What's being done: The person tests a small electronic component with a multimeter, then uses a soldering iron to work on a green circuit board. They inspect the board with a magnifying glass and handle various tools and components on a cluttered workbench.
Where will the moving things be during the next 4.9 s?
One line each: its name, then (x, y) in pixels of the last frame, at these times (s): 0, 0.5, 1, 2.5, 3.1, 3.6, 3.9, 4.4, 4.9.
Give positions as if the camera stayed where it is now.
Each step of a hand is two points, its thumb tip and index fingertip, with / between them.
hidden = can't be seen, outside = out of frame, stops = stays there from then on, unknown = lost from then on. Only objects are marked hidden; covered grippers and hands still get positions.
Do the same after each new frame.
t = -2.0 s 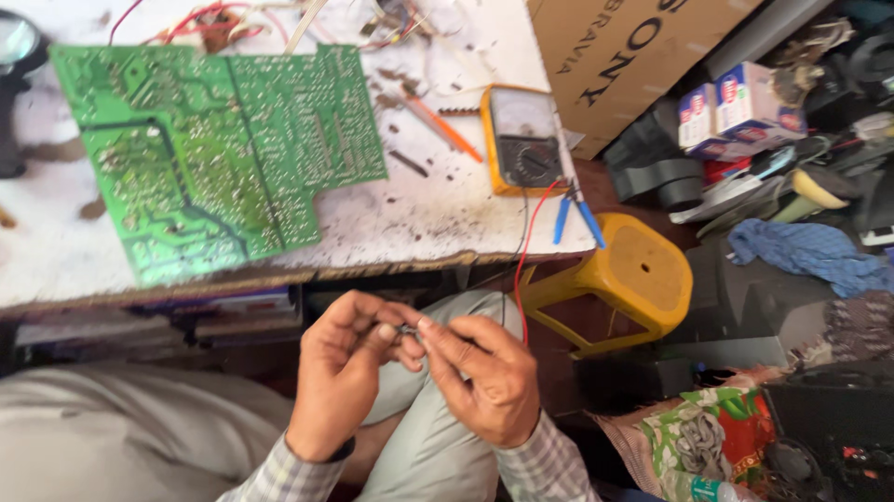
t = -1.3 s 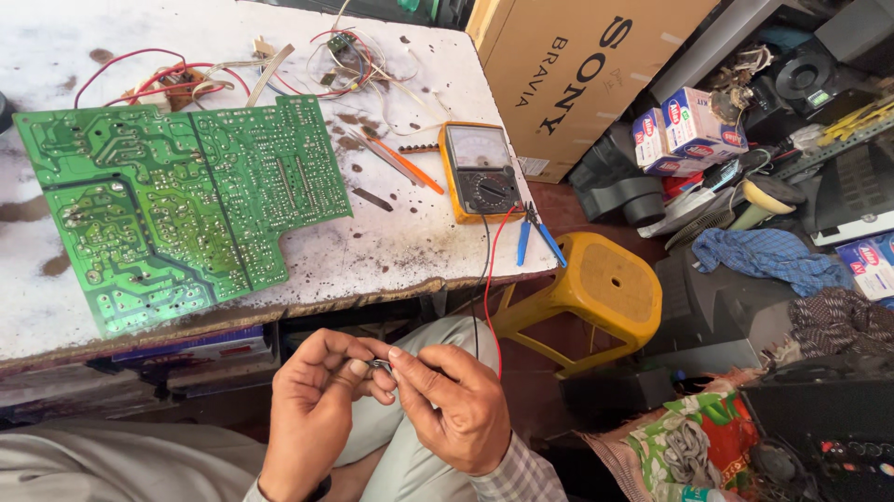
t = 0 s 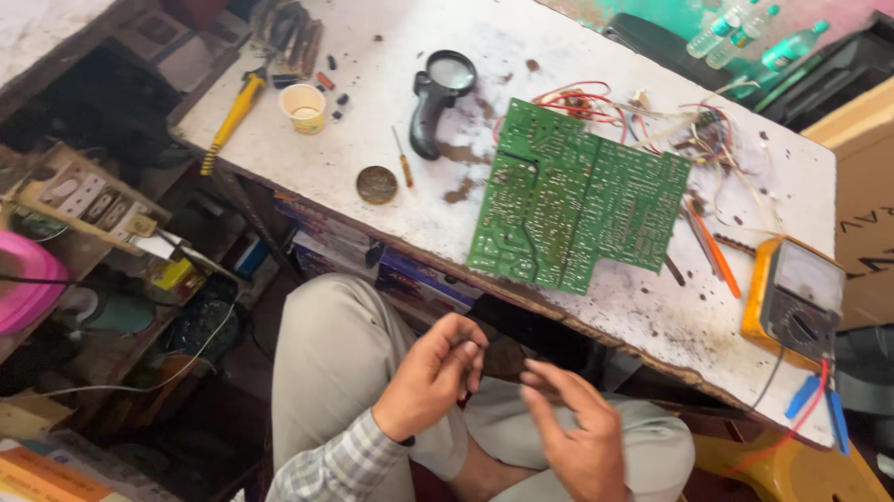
green and brown circuit board: (573, 198) (573, 198) (573, 198) (573, 198) (573, 198) (572, 197) (572, 176) (730, 154) (570, 254)
small black electronic component: (467, 343) (404, 289) (358, 160) (353, 166) (395, 166) hidden hidden hidden (706, 389)
left hand: (475, 347)/(484, 343) (395, 287)/(398, 268) (374, 199)/(325, 157) (363, 199)/(324, 167) (370, 197)/(320, 163) (500, 181)/(495, 152) (535, 149)/(534, 100) (714, 210)/(757, 171) (624, 364)/(645, 328)
right hand: (528, 395)/(535, 363) (416, 296)/(411, 289) (364, 162)/(363, 151) (360, 165)/(359, 156) (404, 166)/(404, 160) (664, 238)/(666, 239) (658, 236)/(653, 234) (723, 285)/(719, 276) (718, 398)/(715, 390)

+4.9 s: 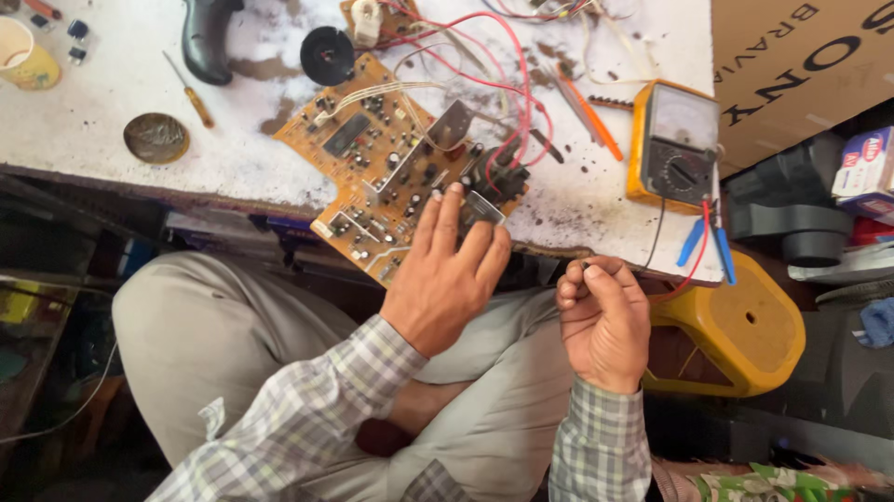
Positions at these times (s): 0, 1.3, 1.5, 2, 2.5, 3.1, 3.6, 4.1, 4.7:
green and brown circuit board: (402, 160) (386, 165) (387, 166) (386, 177) stops
small black electronic component: (584, 266) (512, 255) (521, 241) (536, 233) (544, 246) (554, 266) (544, 286) hidden hidden
left hand: (486, 267)/(498, 223) (412, 297)/(369, 226) (420, 299)/(383, 219) (438, 299)/(396, 242) stops
right hand: (596, 272)/(592, 265) (522, 261)/(521, 251) (534, 246)/(534, 237) (546, 239)/(549, 229) (555, 252)/(556, 242) (565, 276)/(565, 266) (549, 292)/(551, 281) (464, 280)/(468, 251) (497, 260)/(503, 248)

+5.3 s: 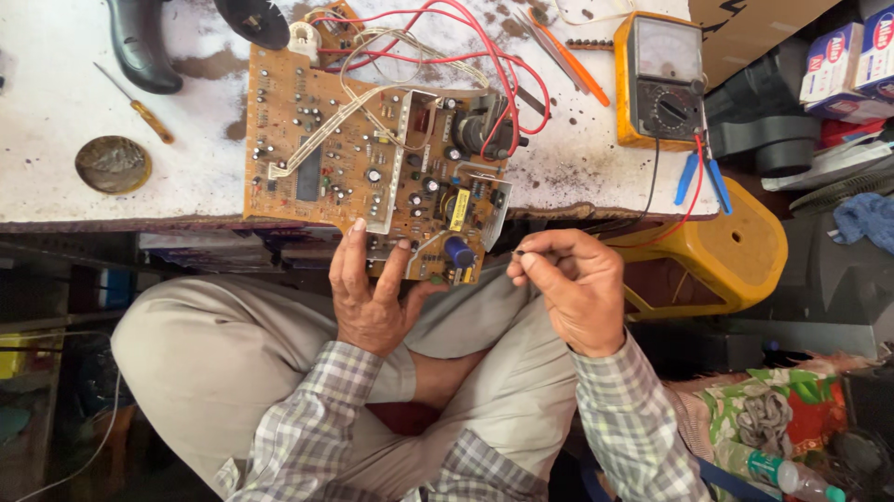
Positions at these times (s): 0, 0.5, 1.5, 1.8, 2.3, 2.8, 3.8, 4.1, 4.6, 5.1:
small black electronic component: (518, 252) (504, 246) hidden hidden (552, 143) hidden hidden hidden hidden hidden
orange toothbrush: (577, 68) (577, 68) (577, 68) (577, 68) (577, 68) (567, 56) (495, 274) (477, 251) stops
left hand: (446, 280)/(403, 235) (445, 278)/(404, 232) (441, 280)/(398, 236) (444, 278)/(399, 232) (449, 273)/(410, 228) (460, 272)/(417, 223) (453, 282)/(412, 237) stops
right hand: (533, 259)/(533, 246) (513, 251)/(513, 236) (488, 252)/(479, 248) (586, 194)/(588, 184) (558, 147)/(560, 139) (586, 68)/(592, 61) (514, 311)/(521, 289) (497, 286)/(499, 265) (492, 274)/(489, 263) (500, 279)/(497, 262)

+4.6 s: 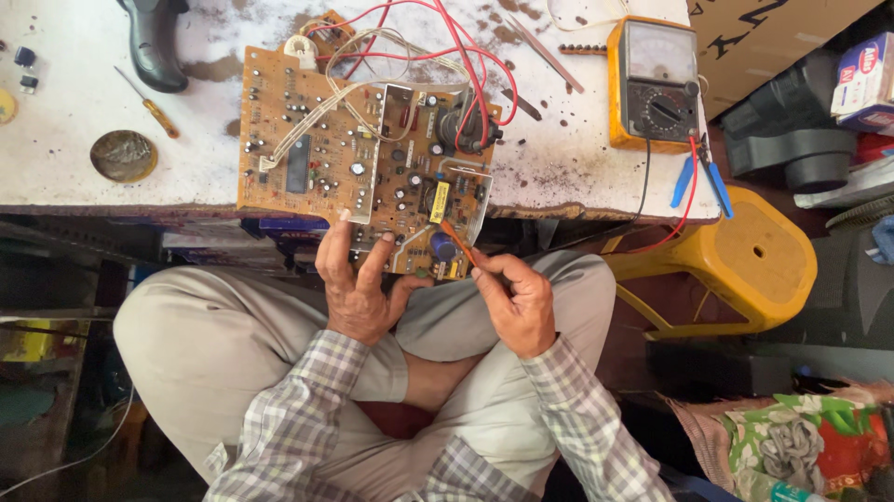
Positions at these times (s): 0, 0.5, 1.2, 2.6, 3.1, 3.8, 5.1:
small black electronic component: hidden hidden hidden hidden (563, 132) (556, 140) (484, 240)
orange toothbrush: (467, 250) (463, 243) (463, 244) (593, 117) (576, 128) stops
right hand: (475, 270)/(473, 259) (479, 273)/(476, 255) (482, 274)/(477, 259) (591, 137)/(605, 124) (564, 139)/(568, 130) (556, 142)/(560, 141) (494, 242)/(495, 226)

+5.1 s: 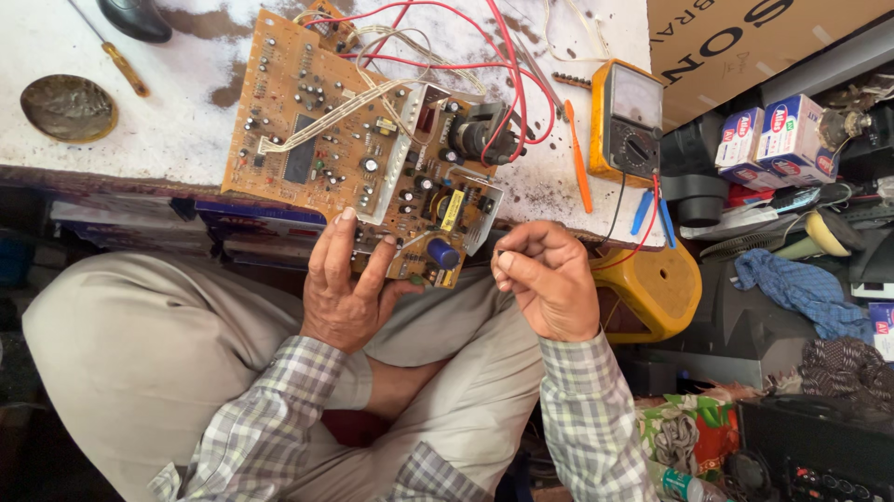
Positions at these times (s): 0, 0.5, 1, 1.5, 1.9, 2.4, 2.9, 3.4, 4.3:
small black electronic component: (499, 252) (451, 236) (444, 235) hidden hidden hidden hidden hidden hidden
right hand: (509, 256)/(512, 241) (455, 246)/(458, 230) stops

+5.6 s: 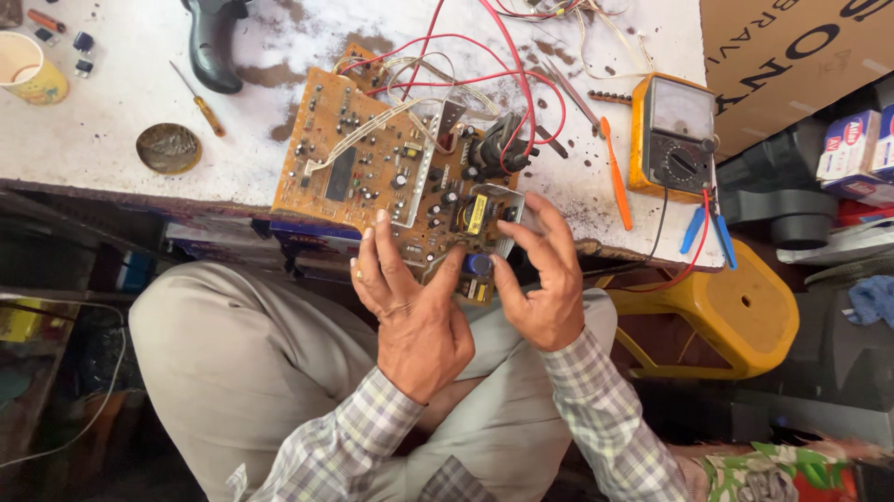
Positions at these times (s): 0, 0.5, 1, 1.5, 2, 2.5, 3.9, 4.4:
green and brown circuit board: (400, 174) (405, 175) (404, 173) (409, 177) (411, 178) (412, 184) hidden (389, 94)
left hand: (447, 308)/(460, 247) (445, 305)/(467, 244) (441, 302)/(471, 242) (483, 297)/(487, 249) (499, 283)/(489, 242) (505, 286)/(491, 256) unknown
right hand: (494, 259)/(506, 224) (497, 262)/(508, 223) (494, 264)/(510, 221) (500, 262)/(517, 218) (520, 273)/(541, 227) (539, 281)/(558, 244) (519, 285)/(527, 258) (495, 270)/(508, 233)

